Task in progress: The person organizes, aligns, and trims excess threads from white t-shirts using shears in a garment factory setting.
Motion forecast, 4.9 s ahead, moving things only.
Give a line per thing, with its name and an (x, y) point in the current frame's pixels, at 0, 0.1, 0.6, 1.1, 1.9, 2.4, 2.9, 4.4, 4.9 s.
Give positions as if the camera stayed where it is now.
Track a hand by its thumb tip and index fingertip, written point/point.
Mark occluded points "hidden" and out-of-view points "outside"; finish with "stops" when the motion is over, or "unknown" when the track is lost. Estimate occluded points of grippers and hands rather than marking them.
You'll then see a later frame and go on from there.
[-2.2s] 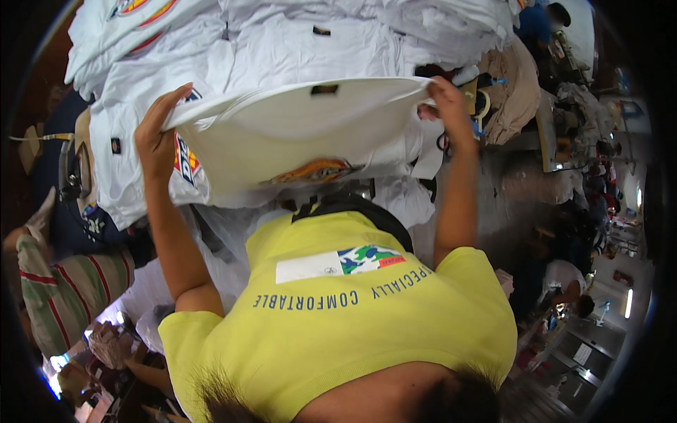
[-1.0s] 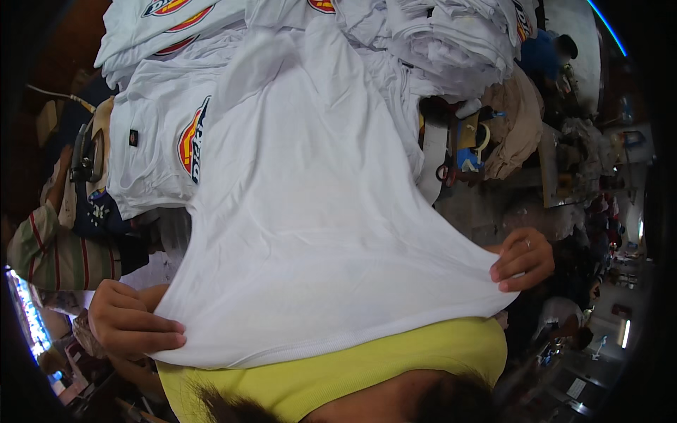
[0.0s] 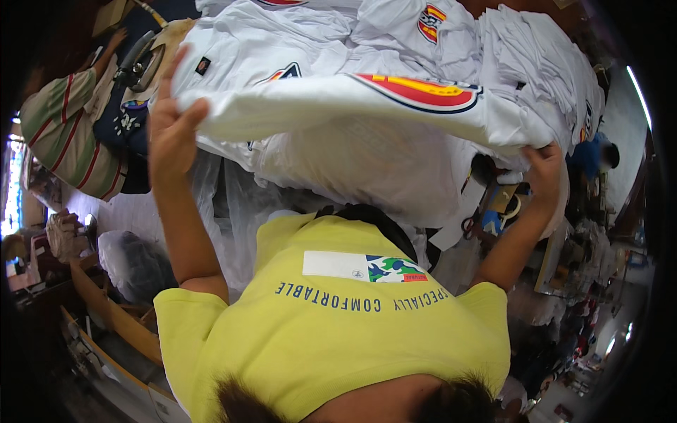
white Dickies logo t-shirt: (360, 106) (334, 119) (130, 102) (229, 73) stops
white Dickies logo t-shirt: (365, 169) (365, 169) (365, 169) (365, 169) (391, 172) (458, 215) (363, 148) (377, 127) (380, 137)
left hand: (198, 100)/(174, 55) (115, 157)/(104, 80) (23, 219)/(14, 206) (233, 205)/(220, 192) (323, 98)/(325, 84) (226, 96)/(225, 89) unknown
right hand: (522, 148)/(529, 125) (566, 126)/(565, 94) outside (361, 65)/(359, 57) (430, 290)/(437, 280) (524, 306)/(527, 291) (526, 118)/(537, 111) (448, 208)/(444, 212) (461, 227)/(458, 224)

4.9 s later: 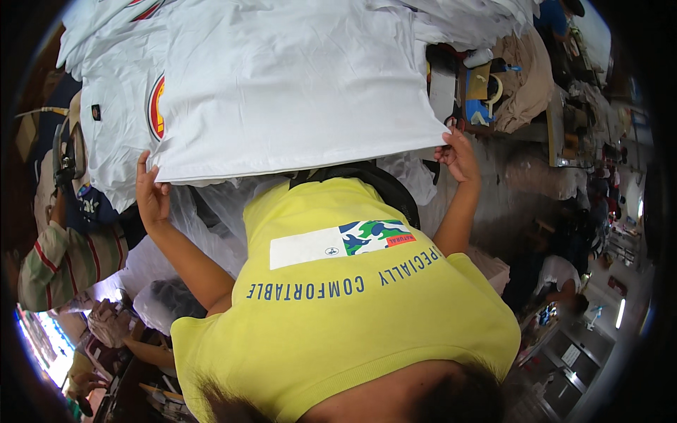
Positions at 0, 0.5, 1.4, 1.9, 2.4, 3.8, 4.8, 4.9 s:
white Dickies logo t-shirt: (296, 85) (296, 54) (280, 63) (271, 54) (271, 43) (280, 32) (283, 42) (281, 42)
black-handled shears: (456, 118) (456, 118) (456, 118) (456, 118) (456, 118) (456, 114) (388, 124) (380, 125)
left hand: (152, 163)/(151, 149) (222, 123)/(207, 105) (191, 135)/(165, 118) (180, 128)/(178, 119) (207, 155)/(209, 152) (301, 88)/(298, 85) (319, 98)/(314, 84) (319, 98)/(314, 86)
right hand: (446, 131)/(442, 129) (407, 102)/(407, 92) (384, 105)/(399, 81) (341, 92)/(349, 78) (378, 69)/(383, 69) (448, 120)/(459, 118) (396, 141)/(397, 116) (384, 145)/(382, 119)

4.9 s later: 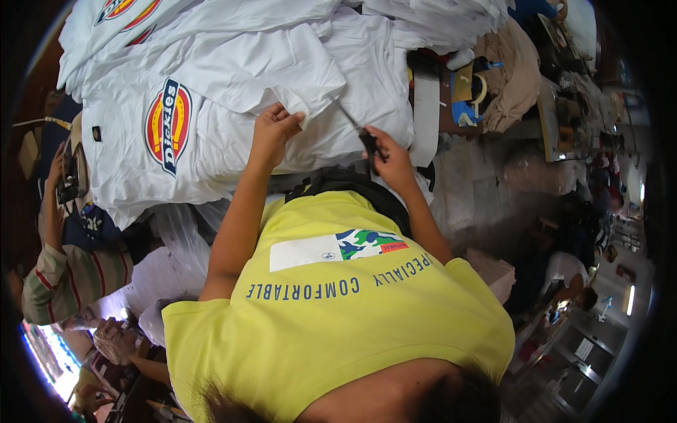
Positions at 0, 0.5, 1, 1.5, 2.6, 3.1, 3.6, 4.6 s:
black-handled shears: (364, 135) (339, 132) (342, 136) (333, 131) (340, 133) (334, 130) (324, 123) (308, 114)
left hand: (302, 113)/(298, 102) (307, 120)/(302, 104) (309, 119)/(304, 109) (309, 127)/(308, 116) (303, 120)/(299, 109) (299, 117)/(294, 105) (296, 118)/(290, 105) (286, 112)/(279, 95)
right hand: (371, 155)/(367, 129) (342, 167)/(351, 132) (351, 160)/(347, 137) (337, 164)/(344, 127) (345, 165)/(349, 131) (341, 160)/(344, 127) (332, 157)/(336, 121) (320, 150)/(326, 112)

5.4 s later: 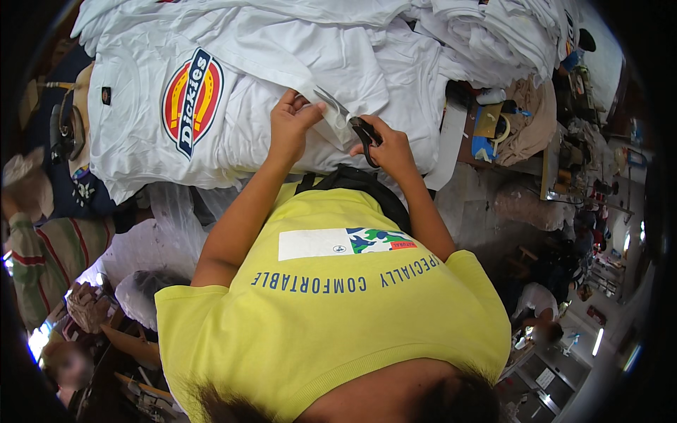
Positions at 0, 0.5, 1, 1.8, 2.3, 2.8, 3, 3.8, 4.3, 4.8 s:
white Dickies logo t-shirt: (307, 48) (308, 46) (309, 42) (302, 34) (299, 31) (300, 34) (301, 35) (308, 40) (305, 41) (304, 59)
black-handled shears: (353, 121) (347, 114) (343, 107) (342, 107) (336, 100) (327, 96) (327, 96) (336, 106) (345, 113) (389, 135)
left hand: (323, 105)/(315, 86) (318, 102)/(309, 81) (312, 95)/(302, 77) (301, 85)/(290, 65) (302, 88)/(292, 67) (302, 91)/(293, 70) (301, 90)/(294, 70) (303, 96)/(289, 68) (303, 96)/(288, 69) (295, 89)/(291, 77)
right hand: (351, 151)/(362, 118) (345, 149)/(357, 112) (341, 141)/(354, 107) (339, 140)/(352, 108) (328, 134)/(344, 96) (325, 126)/(336, 96) (323, 126)/(335, 97) (332, 137)/(346, 102) (335, 139)/(350, 108) (374, 149)/(386, 128)

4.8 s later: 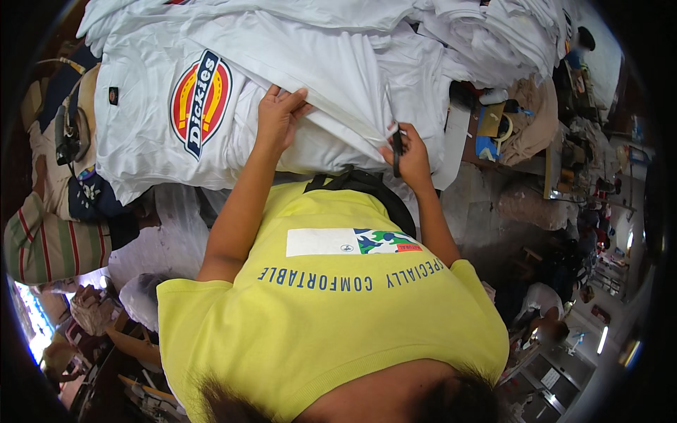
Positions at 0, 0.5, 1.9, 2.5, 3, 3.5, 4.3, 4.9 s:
white Dickies logo t-shirt: (312, 61) (316, 59) (311, 57) (307, 55) (306, 53) (307, 48) (310, 41) (309, 37)
black-handled shears: (396, 135) (378, 142) (356, 131) (345, 123) (344, 119) (346, 119) (329, 102) (320, 96)
left hand: (304, 90)/(299, 79) (324, 119)/(318, 107) (325, 118)/(320, 105) (315, 115)/(309, 98) (312, 109)/(303, 91) (306, 99)/(296, 81) (299, 94)/(286, 73) (291, 87)/(280, 69)
right hand: (381, 150)/(393, 129) (376, 169)/(388, 143) (355, 160)/(365, 128) (343, 157)/(355, 121) (343, 151)/(356, 118) (347, 147)/(357, 121) (336, 131)/(342, 104) (323, 127)/(334, 97)

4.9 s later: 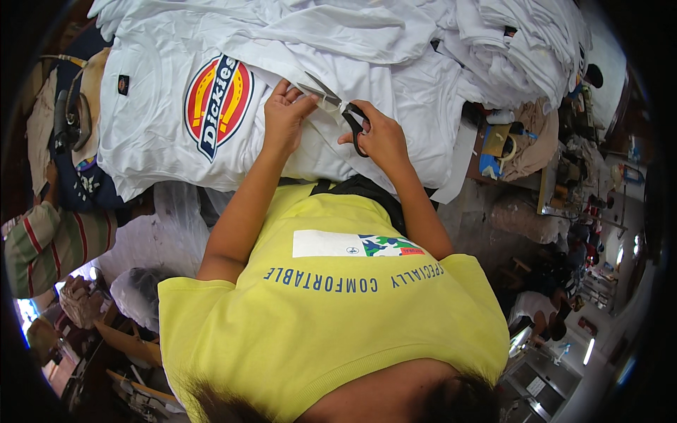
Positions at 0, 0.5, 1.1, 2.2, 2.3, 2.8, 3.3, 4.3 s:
white Dickies logo t-shirt: (338, 47) (339, 44) (338, 41) (334, 30) (333, 29) (332, 29) stops
black-handled shears: (343, 107) (339, 101) (341, 99) (331, 93) (328, 91) (324, 88) (318, 84) (302, 71)
left hand: (316, 96)/(304, 75) (310, 89)/(298, 70) (303, 82)/(295, 61) (285, 71)/(273, 54) (284, 72)/(272, 53) (280, 67)/(268, 51) stops
right hand: (343, 138)/(356, 109) (335, 137)/(353, 103) (339, 133)/(354, 103) (332, 120)/(343, 99) (327, 124)/(341, 97) (324, 116)/(334, 94) (317, 114)/(330, 89) (303, 104)/(320, 75)

